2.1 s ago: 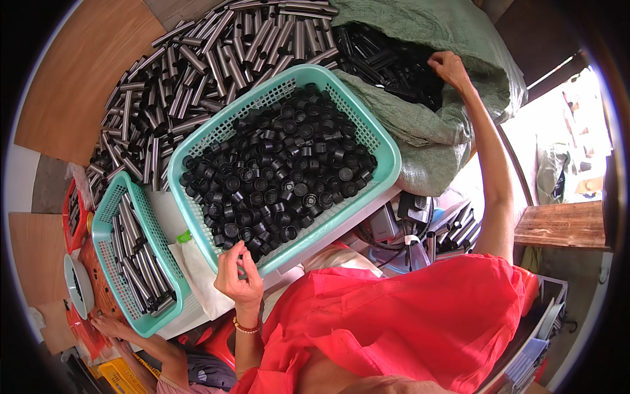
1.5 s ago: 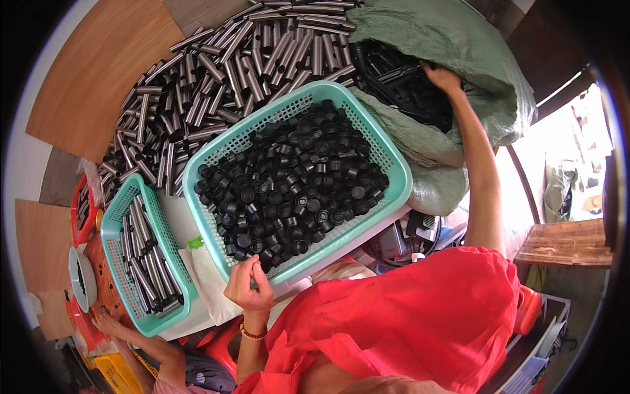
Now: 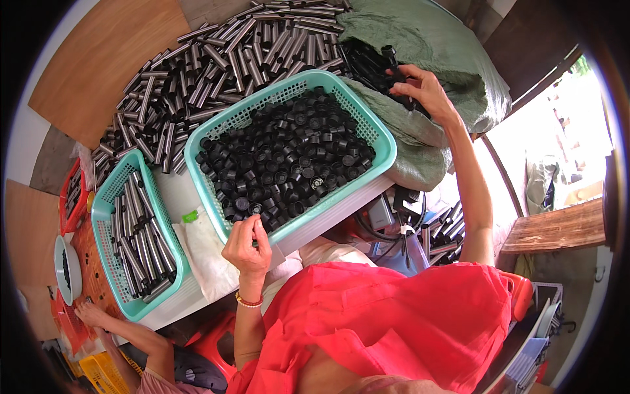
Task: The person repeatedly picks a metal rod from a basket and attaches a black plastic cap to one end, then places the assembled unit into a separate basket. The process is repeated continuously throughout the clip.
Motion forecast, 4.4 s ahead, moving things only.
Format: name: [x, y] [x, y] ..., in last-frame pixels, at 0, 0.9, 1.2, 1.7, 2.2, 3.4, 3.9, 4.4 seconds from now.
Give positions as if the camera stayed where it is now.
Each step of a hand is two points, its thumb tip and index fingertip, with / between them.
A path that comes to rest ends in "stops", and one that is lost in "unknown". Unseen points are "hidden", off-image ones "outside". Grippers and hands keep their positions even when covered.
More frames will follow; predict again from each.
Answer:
long black plastic insert: [398, 77] [272, 229] [255, 223] [303, 214] [306, 213] [273, 256] [269, 267] [266, 268]
steel tube with oval hole: hidden hidden hidden hidden hidden [180, 222] [197, 242] [204, 250]
left hand: [256, 220]/[258, 216] [249, 215]/[243, 196] [256, 221]/[247, 207] [190, 135]/[190, 129] [210, 117]/[217, 107] [175, 220]/[184, 203] [182, 239]/[196, 226] [182, 248]/[210, 239]
right hand: [398, 89]/[393, 75] [278, 213]/[262, 229] [264, 231]/[270, 235] [297, 202]/[291, 216] [299, 198]/[293, 207] [272, 246]/[269, 266] [275, 269]/[283, 279] [273, 272]/[282, 279]

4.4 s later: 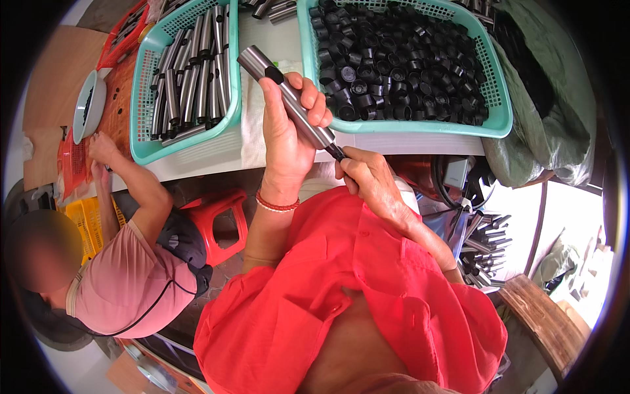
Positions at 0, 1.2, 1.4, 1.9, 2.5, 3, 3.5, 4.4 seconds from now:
long black plastic insert: [340, 157] [349, 161] [351, 161] [361, 179] [357, 179] [356, 179] [358, 181] [350, 171]
steel tube with oval hole: [285, 97] [303, 110] [304, 109] [304, 110] [294, 113] [305, 115] [305, 119] [300, 122]
left hand: [257, 82]/[301, 88] [264, 98]/[319, 112] [265, 97]/[319, 113] [271, 94]/[321, 106] [260, 99]/[309, 104] [273, 103]/[320, 113] [266, 107]/[317, 125] [251, 116]/[309, 127]
right hand: [349, 164]/[350, 178] [353, 165]/[355, 176] [354, 164]/[357, 174] [359, 157]/[354, 190] [362, 165]/[356, 192] [359, 165]/[355, 192] [359, 171]/[357, 192] [349, 175]/[352, 183]

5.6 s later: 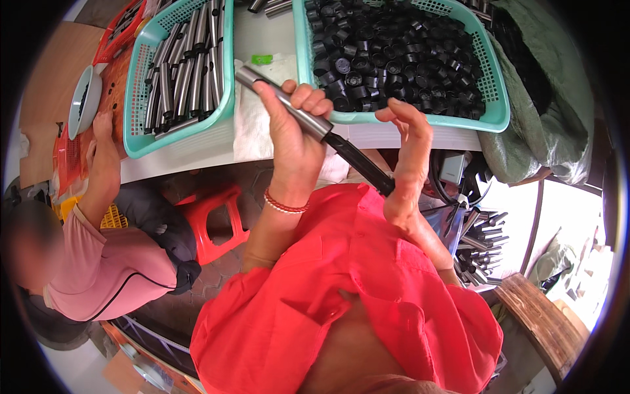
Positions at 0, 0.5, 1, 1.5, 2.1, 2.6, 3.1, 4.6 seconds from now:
long black plastic insert: [358, 163] [359, 151] [355, 148] [349, 160] [347, 165] [347, 163] [348, 162] [354, 148]
steel tube with oval hole: [285, 103] [288, 97] [295, 89] [293, 104] [291, 109] [288, 109] [287, 111] [278, 112]
left hand: [254, 87]/[289, 95] [257, 77]/[290, 85] [258, 77]/[308, 74] [294, 78]/[301, 108] [298, 89]/[297, 114] [294, 84]/[294, 114] [296, 86]/[295, 116] [281, 82]/[282, 112]
right hand: [411, 179]/[399, 102] [410, 191]/[405, 92] [359, 148]/[343, 155] [336, 172]/[348, 177] [334, 177]/[345, 182] [334, 175]/[342, 174] [337, 174]/[342, 170] [344, 160]/[351, 139]

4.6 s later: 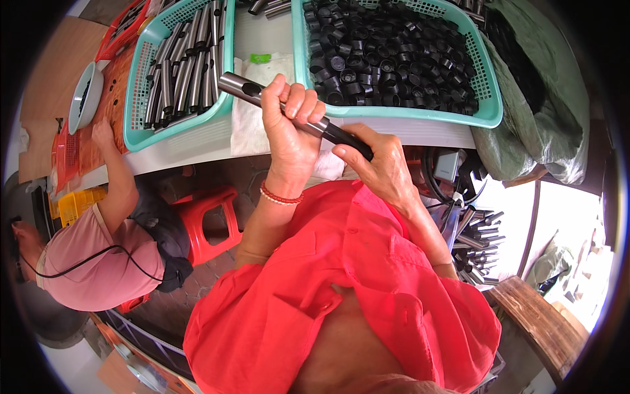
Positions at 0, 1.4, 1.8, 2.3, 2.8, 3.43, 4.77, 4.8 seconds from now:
long black plastic insert: [348, 141] [376, 130] [364, 124] [388, 133] [386, 122] [398, 117] [395, 138] [395, 131]
steel tube with oval hole: [274, 104] [303, 91] [306, 94] [325, 96] [319, 98] [326, 104] [333, 108] [330, 103]
left hand: [276, 75]/[277, 105] [301, 59]/[306, 92] [305, 62]/[315, 91] [348, 82]/[351, 93] [339, 87]/[340, 90] [365, 105]/[357, 89] [345, 102]/[359, 98] [342, 101]/[356, 97]
right hand: [337, 152]/[345, 132] [456, 144]/[428, 50] [429, 111]/[411, 86] [404, 109]/[392, 96] [401, 101]/[385, 91] [410, 92]/[390, 82] [465, 115]/[429, 31] [468, 113]/[430, 32]

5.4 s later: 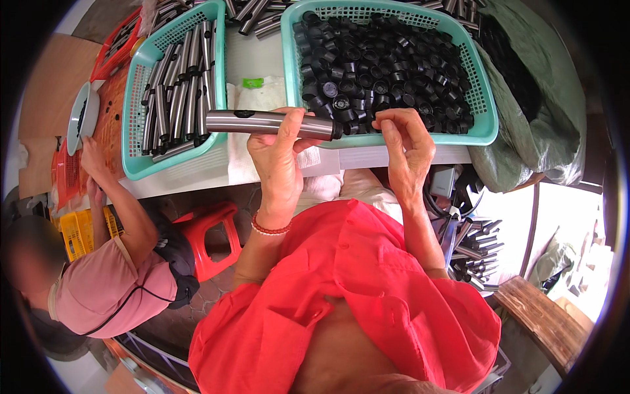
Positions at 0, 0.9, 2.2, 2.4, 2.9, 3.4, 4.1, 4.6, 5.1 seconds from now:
long black plastic insert: [337, 129] [332, 139] [346, 137] [368, 141] [368, 137] [359, 132] [346, 126] [258, 64] [264, 63]
steel tube with oval hole: [270, 123] [264, 117] [274, 119] [289, 137] [298, 134] [296, 126] [275, 119] [215, 58] [255, 34]
left hand: [292, 114]/[301, 111] [287, 107]/[292, 108] [297, 122]/[291, 105] [323, 140]/[306, 115] [318, 133]/[316, 111] [301, 120]/[313, 113] [282, 114]/[295, 105] [243, 53]/[234, 47] [272, 42]/[259, 42]
right hand: [384, 124]/[381, 116] [337, 138]/[333, 121] [373, 119]/[347, 130] [379, 105]/[350, 118] [374, 103]/[358, 97] [366, 114]/[354, 98] [419, 103]/[410, 83] [408, 107]/[407, 96] [407, 111]/[408, 101]

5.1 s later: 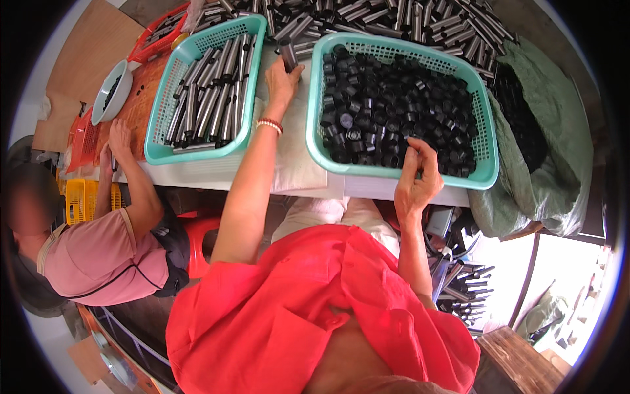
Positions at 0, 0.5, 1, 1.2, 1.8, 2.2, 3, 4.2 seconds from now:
long black plastic insert: [292, 86] [298, 86] [303, 118] [305, 122] hidden hidden hidden hidden
steel tube with oval hole: [288, 56] [254, 62] [255, 81] [257, 83] [280, 135] [283, 148] [298, 144] [299, 138]
round black plastic cap: hidden hidden hidden hidden hidden hidden [326, 93] [281, 127]
left hand: [303, 66]/[290, 64] [260, 54]/[275, 59] [262, 78]/[280, 78] [275, 84]/[286, 81] [295, 142]/[287, 135] [300, 149]/[292, 143] [305, 148]/[296, 137] [305, 142]/[294, 135]
right hand: [411, 149]/[413, 140] [409, 147]/[410, 140] [409, 148]/[410, 139] [410, 148]/[410, 139] [406, 150]/[406, 142] [408, 110]/[408, 99] [328, 104]/[324, 83] [292, 135]/[273, 121]

